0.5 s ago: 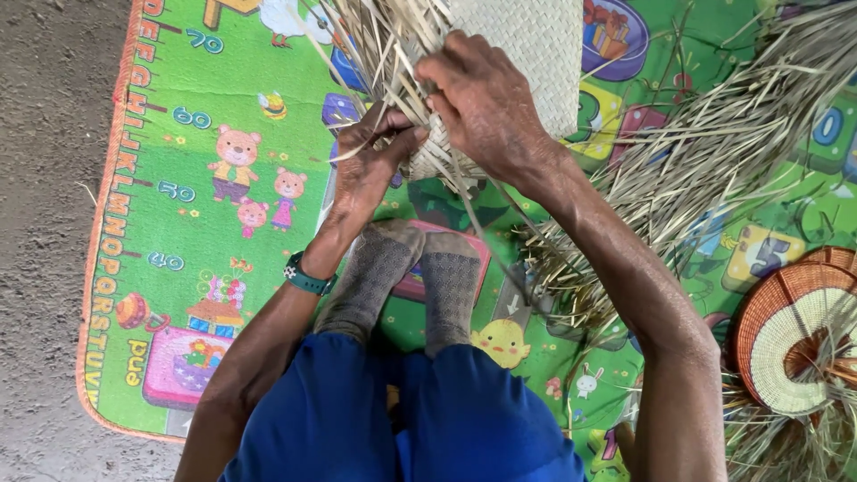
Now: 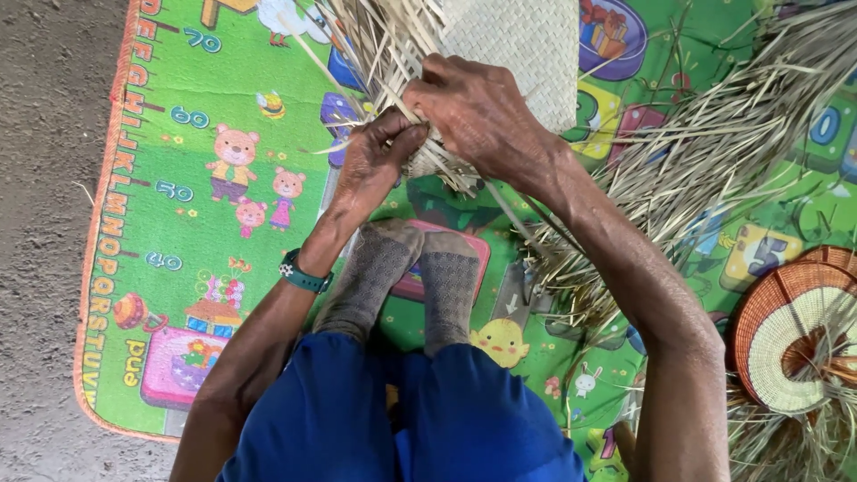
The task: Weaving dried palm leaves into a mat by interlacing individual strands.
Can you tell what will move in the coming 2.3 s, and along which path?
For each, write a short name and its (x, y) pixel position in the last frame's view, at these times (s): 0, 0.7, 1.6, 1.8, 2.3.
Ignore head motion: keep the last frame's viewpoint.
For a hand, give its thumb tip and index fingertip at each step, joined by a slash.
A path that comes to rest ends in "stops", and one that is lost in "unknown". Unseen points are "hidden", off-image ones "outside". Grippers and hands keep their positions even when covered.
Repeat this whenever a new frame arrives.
left hand: (422, 136)/(419, 148) (407, 127)/(416, 139) (421, 131)/(410, 149) (421, 133)/(415, 146) (418, 138)/(414, 149)
right hand: (427, 97)/(426, 106) (437, 151)/(442, 141) (429, 117)/(432, 112) (437, 114)/(423, 121) (427, 124)/(427, 120)

